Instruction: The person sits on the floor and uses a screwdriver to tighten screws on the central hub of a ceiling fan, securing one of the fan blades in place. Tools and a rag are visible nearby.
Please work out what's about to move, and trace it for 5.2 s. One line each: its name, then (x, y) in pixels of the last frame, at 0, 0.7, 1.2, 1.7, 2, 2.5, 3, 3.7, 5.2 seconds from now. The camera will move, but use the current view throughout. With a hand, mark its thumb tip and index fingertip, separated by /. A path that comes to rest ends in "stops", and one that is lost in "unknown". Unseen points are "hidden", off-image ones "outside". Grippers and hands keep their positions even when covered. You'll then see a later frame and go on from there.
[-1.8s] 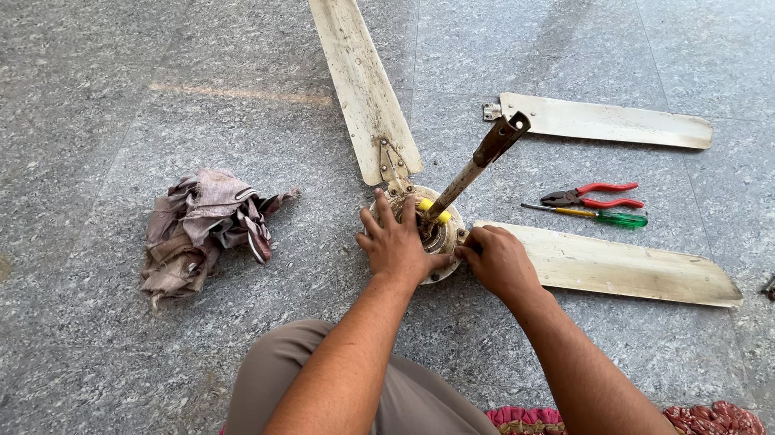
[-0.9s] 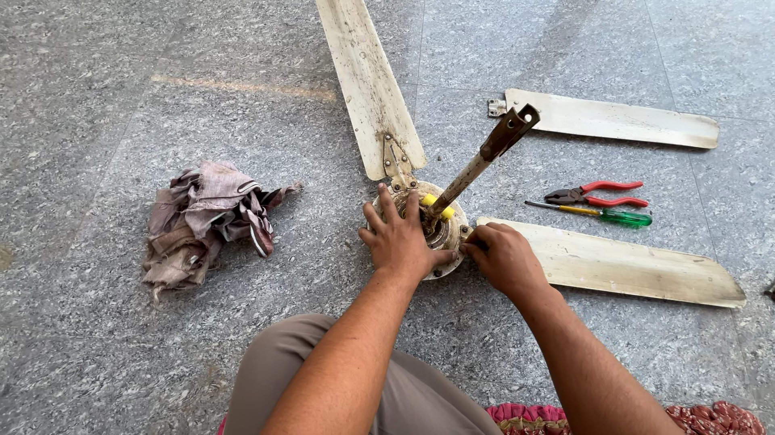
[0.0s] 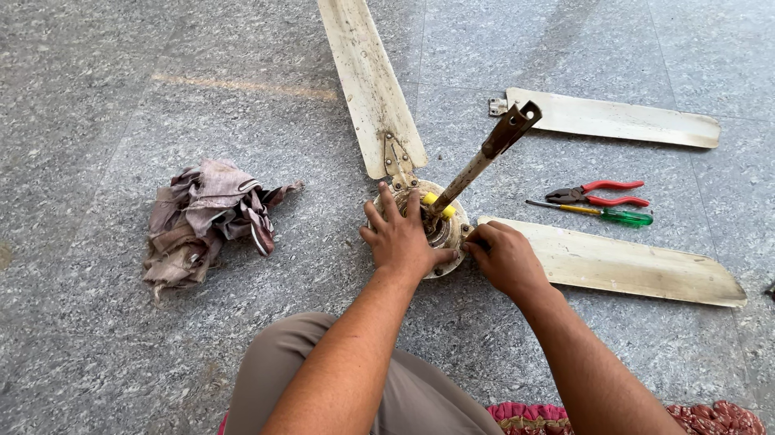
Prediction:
cream metal fan blade: (604, 262) (614, 263) (615, 260) (613, 259) (615, 260) (618, 259) (616, 266) (618, 274) (615, 273)
right hand: (468, 246)/(473, 245) (468, 245)/(473, 244) (465, 246)/(473, 245) (466, 247)/(474, 244) (483, 269)/(501, 213) (475, 283)/(479, 224) (473, 280)/(476, 226) (471, 252)/(478, 215) (465, 248)/(474, 245)

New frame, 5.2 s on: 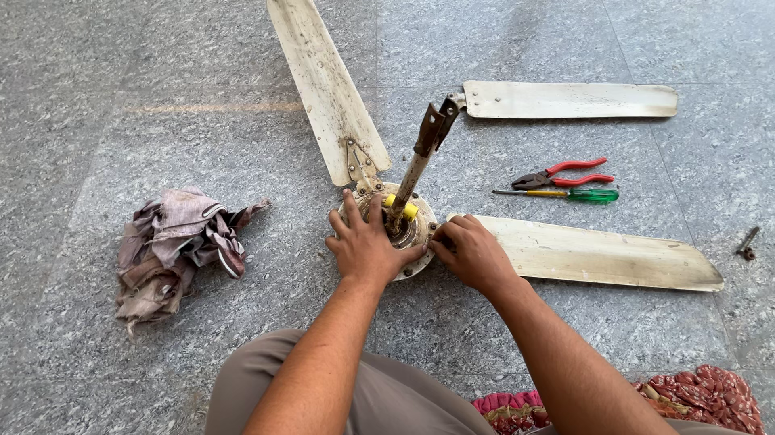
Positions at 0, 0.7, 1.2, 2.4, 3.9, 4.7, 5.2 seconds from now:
green-handled screwdriver: (564, 193) (564, 193) (564, 193) (564, 193) (526, 206) (494, 194) (472, 210)
cream metal fan blade: (576, 253) (578, 252) (576, 253) (590, 252) (594, 272) stops
left hand: (424, 252)/(374, 194) (424, 252)/(374, 193) (423, 251)/(373, 194) (420, 257)/(360, 201) (433, 219)/(429, 202) (444, 212)/(445, 195) (422, 220)/(416, 205)
right hand: (433, 245)/(442, 241) (430, 245)/(442, 241) (431, 243)/(442, 240) (481, 232)/(481, 222) (500, 203)/(500, 199) (540, 181)/(539, 170) (521, 208)/(508, 207)

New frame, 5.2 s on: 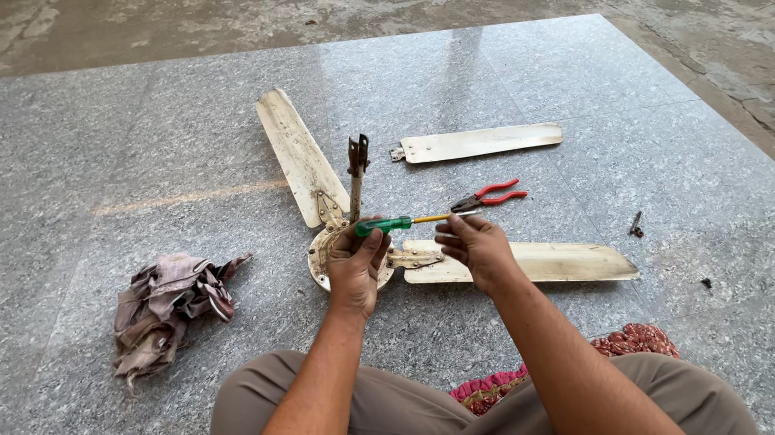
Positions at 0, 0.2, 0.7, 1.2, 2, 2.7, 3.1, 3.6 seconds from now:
green-handled screwdriver: (414, 221) (413, 221) (417, 232) (444, 202) (444, 213) (449, 225) stops
left hand: (377, 234)/(370, 224) (379, 237)/(370, 221) (401, 256)/(397, 238) (330, 228)/(341, 229) (360, 242)/(362, 239) (356, 259)/(336, 237) stops
right hand: (455, 216)/(446, 219) (441, 227)/(440, 228) (416, 233)/(413, 215) (473, 195)/(470, 195) (472, 203)/(465, 200) (471, 209)/(468, 208) (466, 212)/(461, 209) (466, 213)/(462, 209)

